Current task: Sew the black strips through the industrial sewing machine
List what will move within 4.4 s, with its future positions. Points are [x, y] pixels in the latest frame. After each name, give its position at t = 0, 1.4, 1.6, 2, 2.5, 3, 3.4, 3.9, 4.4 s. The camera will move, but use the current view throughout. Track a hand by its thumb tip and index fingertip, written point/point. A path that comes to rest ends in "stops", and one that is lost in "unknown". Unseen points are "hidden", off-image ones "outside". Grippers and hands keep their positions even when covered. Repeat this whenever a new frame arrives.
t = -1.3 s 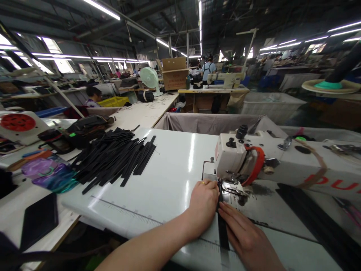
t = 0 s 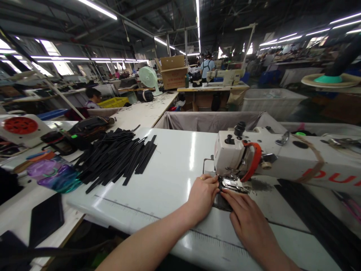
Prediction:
black fabric strip: [218, 189] [202, 190] [215, 205] [222, 212] [223, 207] [223, 206] [221, 194] [220, 186] [220, 183]
left hand: [220, 189]/[222, 191] [204, 179]/[203, 182] [213, 194]/[218, 199] [219, 201]/[223, 198] [221, 195]/[222, 192] [220, 192]/[223, 190] stops

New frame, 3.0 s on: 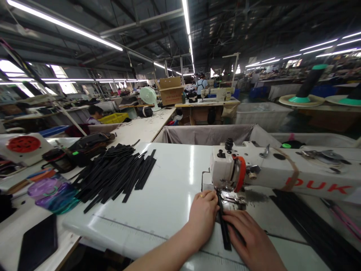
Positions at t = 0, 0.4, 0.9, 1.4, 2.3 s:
black fabric strip: [223, 219] [220, 206] [218, 198] stops

